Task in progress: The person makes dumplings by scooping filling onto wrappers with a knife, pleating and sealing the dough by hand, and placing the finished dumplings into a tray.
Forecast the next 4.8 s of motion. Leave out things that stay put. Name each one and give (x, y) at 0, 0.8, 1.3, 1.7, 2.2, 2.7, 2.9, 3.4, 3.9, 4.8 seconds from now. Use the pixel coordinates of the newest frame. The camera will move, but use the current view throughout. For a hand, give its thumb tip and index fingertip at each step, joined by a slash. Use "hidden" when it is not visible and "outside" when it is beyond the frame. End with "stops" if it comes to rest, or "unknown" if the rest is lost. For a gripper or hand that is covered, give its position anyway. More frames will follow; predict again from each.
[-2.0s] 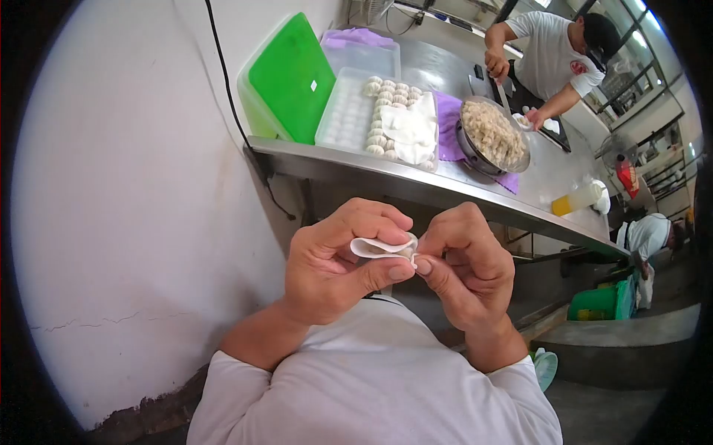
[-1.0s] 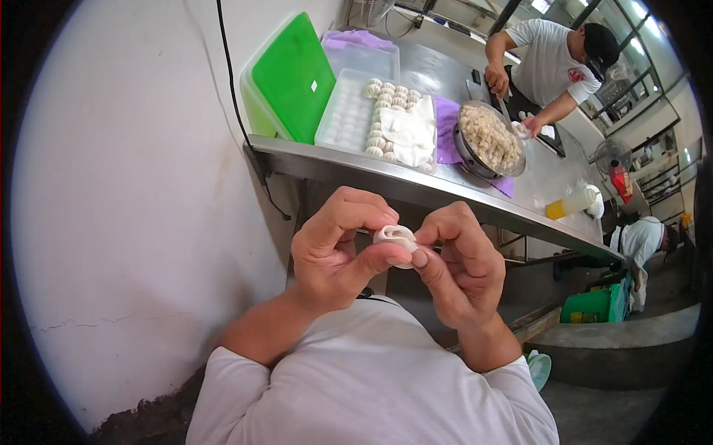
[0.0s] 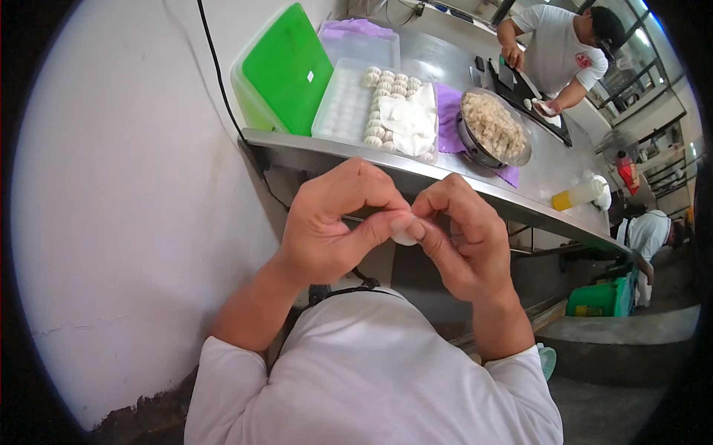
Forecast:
pleated white dumpling: (404, 230) (429, 182) (437, 169) (415, 120) (369, 69) (372, 88) stops
left hand: (399, 226)/(400, 202) (429, 167)/(434, 162) (450, 168)/(445, 151) (421, 109)/(420, 104) (374, 65)/(369, 61) (374, 86)/(376, 81) (372, 87)/(369, 72) (370, 80)/(362, 63) (373, 57)/(363, 58) (398, 106)/(395, 101)
right hand: (416, 226)/(419, 213) (454, 169)/(450, 183) (462, 153)/(457, 174) (431, 107)/(431, 124) (404, 73)/(407, 84) (410, 82)/(413, 90) (411, 82)/(414, 91) (395, 115)/(399, 106) (398, 113)/(398, 108) (408, 99)/(407, 95)

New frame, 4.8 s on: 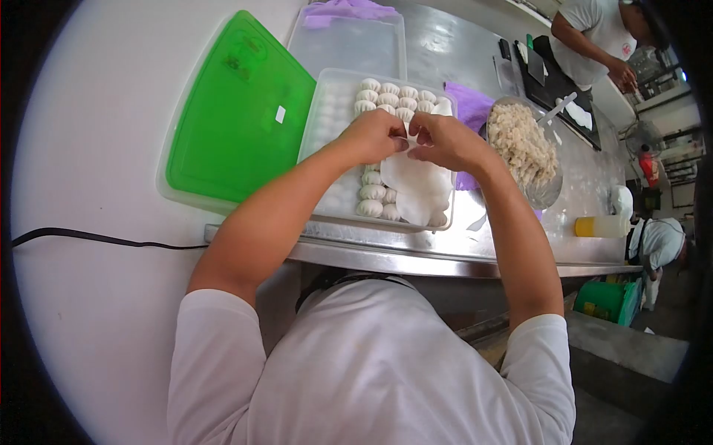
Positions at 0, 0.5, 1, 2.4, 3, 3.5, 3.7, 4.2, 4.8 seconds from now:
round white dumpling wrapper: (405, 147) (394, 100) (537, 216) (541, 231) (541, 223) (549, 220) (551, 219) (548, 226) (552, 232)
metal table knife: hidden hidden (511, 165) (512, 166) (533, 207) (548, 201) (549, 203) (557, 214) (542, 204)
left hand: (404, 151)/(399, 140) (400, 85)/(398, 89) (501, 153)/(503, 142) (496, 156)/(499, 157) (506, 195)/(522, 198) (525, 193)/(539, 192) (523, 197)/(540, 197) (537, 206)/(548, 208) (530, 199)/(538, 198)
right hand: (418, 145)/(416, 136) (438, 98)/(440, 96) (560, 209)/(542, 195) (559, 217)/(546, 211) (560, 213)/(546, 202) (574, 213)/(559, 201) (576, 213)/(561, 201) (574, 215)/(556, 206) (568, 220)/(555, 214)

